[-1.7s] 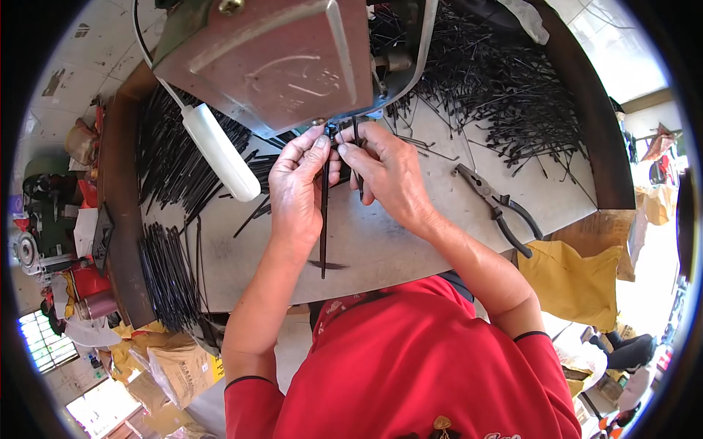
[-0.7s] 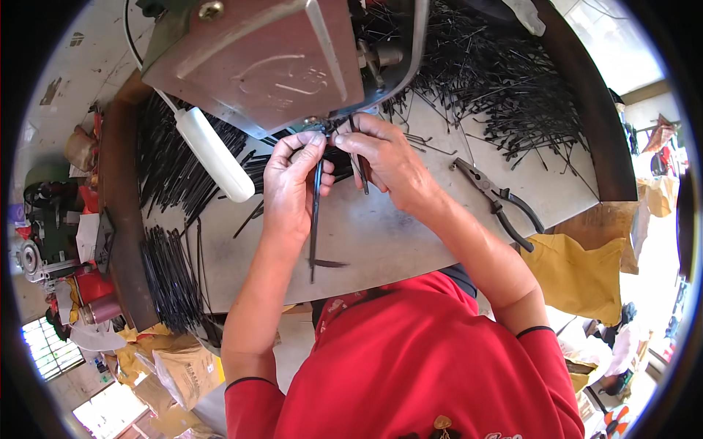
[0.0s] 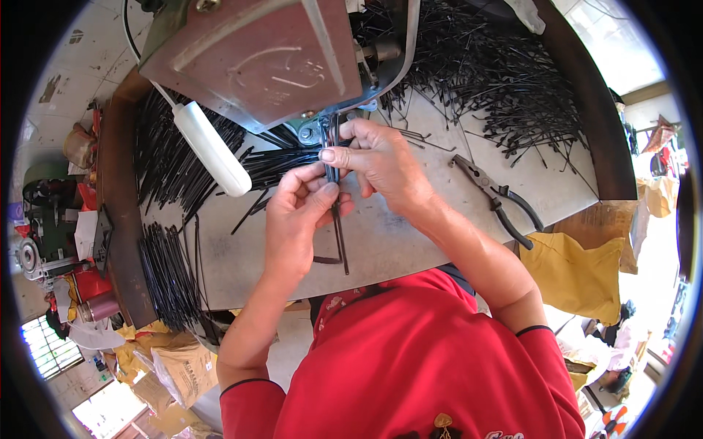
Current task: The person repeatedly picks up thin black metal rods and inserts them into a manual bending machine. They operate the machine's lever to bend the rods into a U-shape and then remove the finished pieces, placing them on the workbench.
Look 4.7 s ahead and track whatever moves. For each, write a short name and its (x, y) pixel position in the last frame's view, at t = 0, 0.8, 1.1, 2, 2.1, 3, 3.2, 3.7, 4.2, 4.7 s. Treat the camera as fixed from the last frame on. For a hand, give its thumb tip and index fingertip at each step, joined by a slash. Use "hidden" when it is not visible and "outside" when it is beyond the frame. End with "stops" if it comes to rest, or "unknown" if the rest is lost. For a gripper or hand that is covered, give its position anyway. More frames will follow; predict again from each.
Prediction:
long black metal rib: (335, 206) (327, 162) (291, 135) stops
short black metal rib: (335, 143) (364, 129) (362, 112) (369, 118) (369, 116) (369, 121) (368, 119) (369, 114) stops
left hand: (333, 184)/(329, 167) (317, 179)/(309, 148) (275, 139)/(270, 138) (284, 138)/(281, 139) stops
right hand: (326, 154)/(331, 145) (356, 132)/(356, 134) (380, 105)/(371, 112) (392, 110)/(380, 115) (390, 109)/(378, 113) (392, 114)/(375, 120) (390, 113)/(374, 120) (391, 107)/(377, 113) (390, 109)/(376, 116) (390, 102)/(377, 109)

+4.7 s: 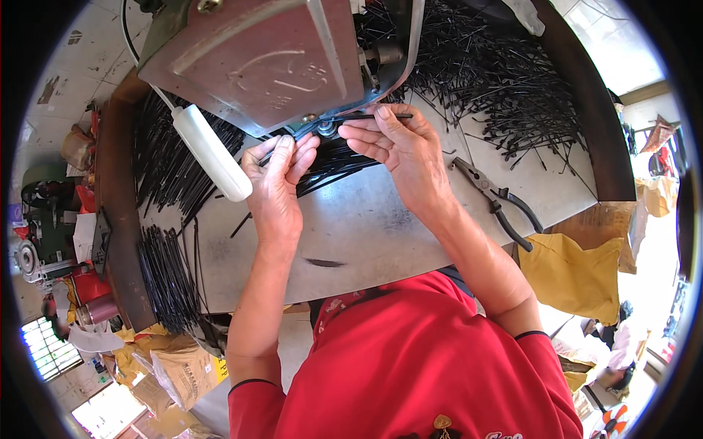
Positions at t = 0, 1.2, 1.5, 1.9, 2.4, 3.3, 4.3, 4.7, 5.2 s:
long black metal rib: (289, 140) (272, 187) (278, 214) (322, 204) (318, 200) (318, 202) (349, 212) (348, 200) (349, 201)
short black metal rib: (369, 116) (282, 195) (289, 235) (326, 221) (319, 215) (318, 215) (361, 210) (359, 195) (360, 196)
long thin black wire rod: hidden hidden hidden (350, 159) (372, 211) (377, 204) (393, 212) (388, 197) (385, 200)
left hand: (285, 139)/(279, 141) (226, 147)/(238, 141) (248, 146)/(257, 137) (316, 141)/(315, 135) (319, 134)/(318, 127) (319, 134)/(318, 127) (334, 145)/(319, 153) (326, 133)/(312, 139) (326, 136)/(311, 145)
right hand: (389, 105)/(376, 112) (484, 149)/(480, 142) (530, 173)/(521, 160) (365, 171)/(366, 159) (341, 131)/(337, 139) (336, 129)/(331, 136) (352, 149)/(343, 156) (346, 134)/(336, 141) (344, 138)/(335, 145)

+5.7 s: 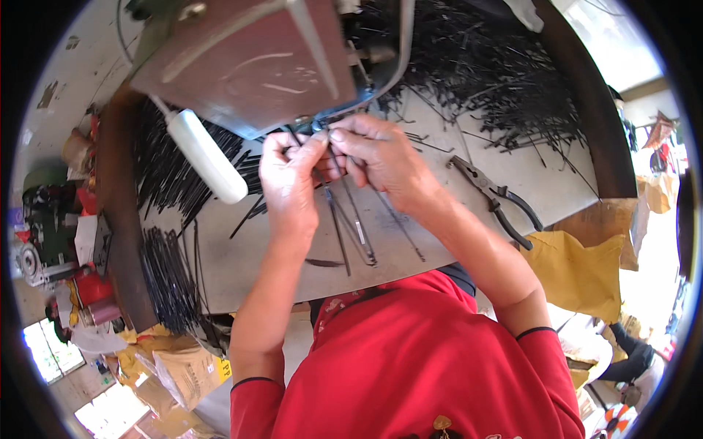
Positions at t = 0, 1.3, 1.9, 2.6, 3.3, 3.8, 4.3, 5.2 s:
short black metal rib: hidden (334, 188) (310, 146) (305, 149) (306, 144) (309, 143) stops
short hooked black wire: hidden (469, 134) (330, 154) (383, 218) (387, 202) (329, 144) (326, 137) (326, 138)
left hand: (318, 136)/(299, 145) (326, 194)/(322, 189) (309, 147)/(307, 130) (308, 146)/(309, 129) (308, 143)/(308, 126) (308, 143)/(309, 128) stops
right hand: (338, 137)/(331, 148) (474, 143)/(474, 137) (344, 157)/(347, 154) (424, 206)/(417, 202) (419, 198)/(412, 192) (340, 153)/(346, 146) (338, 150)/(340, 140) (340, 153)/(341, 141)

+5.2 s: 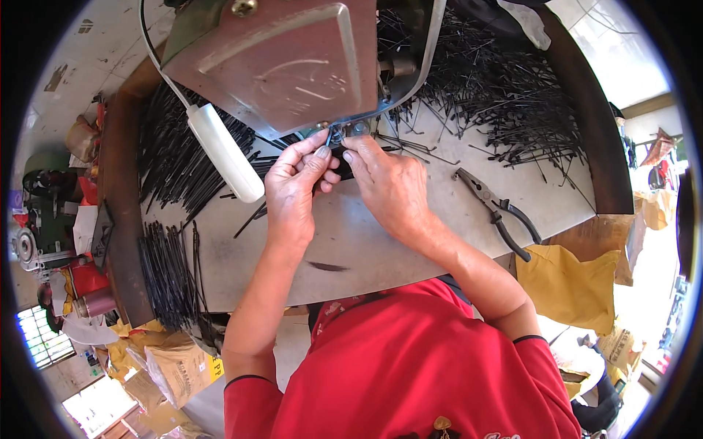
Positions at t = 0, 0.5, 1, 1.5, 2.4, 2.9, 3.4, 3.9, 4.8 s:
short black metal rib: (326, 148) (327, 147) (329, 147) (334, 139) (388, 195) (382, 187) (358, 165) (357, 166) (364, 162)
short hooked black wire: (341, 143) (342, 142) (341, 143) (343, 141) (393, 190) (361, 161) (340, 146) stops
long black metal rib: hidden hidden hidden hidden hidden (252, 144) (323, 209) (324, 210) (308, 212)
left hand: (325, 151)/(325, 136) (326, 151)/(326, 134) (329, 152)/(326, 134) (317, 150)/(324, 133) (253, 165)/(254, 158) (259, 153)/(251, 142) (325, 150)/(325, 133) (326, 151)/(326, 134) (322, 146)/(321, 141)
right hand: (353, 159)/(354, 147) (354, 158)/(355, 146) (358, 160)/(358, 147) (360, 148)/(359, 142) (399, 192)/(398, 190) (373, 182)/(369, 186) (351, 147)/(345, 147) (349, 147)/(342, 147) (349, 144)/(350, 153)

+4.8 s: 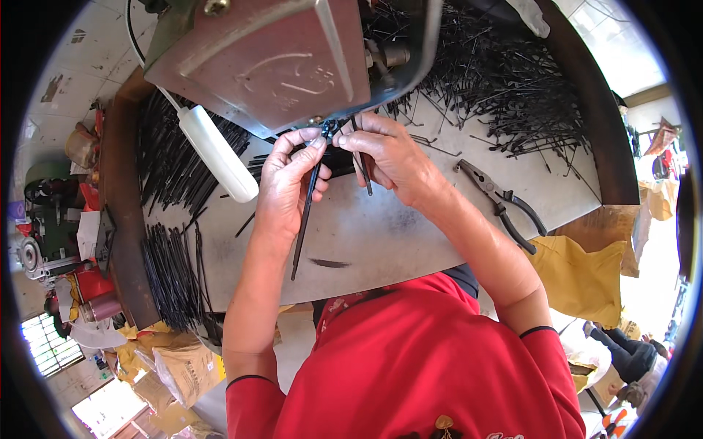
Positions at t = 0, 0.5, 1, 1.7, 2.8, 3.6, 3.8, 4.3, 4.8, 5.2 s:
short black metal rib: (361, 156) (336, 148) (341, 146) (366, 117) (373, 116) (365, 113) (300, 171) (308, 215) (326, 211) (325, 207)
long black metal rib: (306, 209) (337, 209) (325, 186) (285, 146) (293, 142) (286, 129) (286, 166) (298, 208) (318, 206) (323, 203)
long thin black wire rod: hidden hidden hidden hidden hidden hidden hidden (498, 120) (350, 154) (382, 210)
left hand: (318, 141)/(317, 136) (328, 178)/(328, 167) (332, 196)/(324, 171) (290, 139)/(283, 139) (292, 140)/(291, 139) (269, 132)/(271, 130) (242, 146)/(253, 138) (265, 152)/(273, 143) (316, 144)/(315, 137) (327, 137)/(324, 129)
right hand: (345, 138)/(347, 147) (336, 152)/(337, 145) (333, 155)/(336, 152) (396, 106)/(381, 115) (397, 105)/(385, 111) (386, 96)/(374, 109) (434, 141)/(429, 134) (513, 133)/(508, 123) (367, 156)/(369, 150) (347, 133)/(345, 142)

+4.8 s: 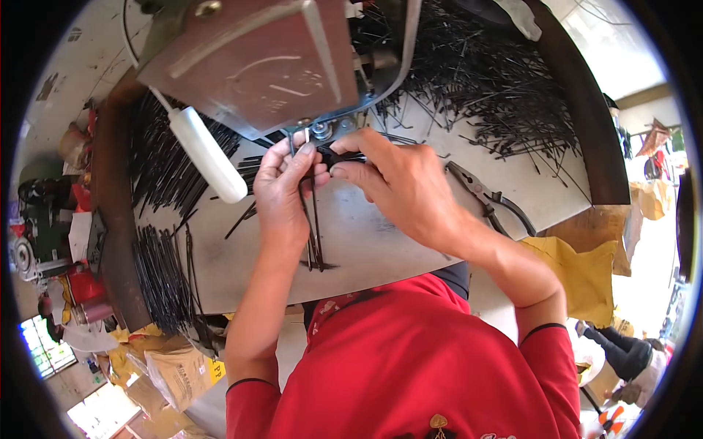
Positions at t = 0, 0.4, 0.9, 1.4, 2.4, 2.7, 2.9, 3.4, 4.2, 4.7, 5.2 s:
short black metal rib: (315, 214) (314, 210) (315, 210) (323, 210) (314, 210) (341, 209) (344, 210) (351, 209) (345, 203) (347, 197) (343, 198)
long black metal rib: (308, 209) (312, 205) (313, 206) (319, 208) (308, 208) (331, 212) (332, 215) (339, 213) (333, 208) stops
long thin black wire rod: (338, 157) (370, 212) (372, 209) (369, 211) (395, 199) (383, 209) (385, 214) (388, 212) (381, 206) (382, 200) (373, 200)
left hand: (305, 148)/(305, 140) (316, 141)/(314, 132) (317, 138)/(314, 131) (315, 138)/(312, 131) (313, 137)/(311, 136) (325, 159)/(317, 161) (330, 156)/(319, 159) (327, 153)/(316, 160) (322, 146)/(309, 151) (324, 141)/(312, 146) (319, 140)/(306, 146)
right hand: (355, 159)/(357, 153) (335, 137)/(334, 145) (334, 136)/(328, 142) (332, 136)/(325, 143) (330, 131)/(328, 139) (343, 149)/(339, 157) (345, 150)/(337, 157) (348, 151)/(339, 159) (338, 145)/(331, 154) (342, 137)/(335, 149) (337, 139)/(329, 149)

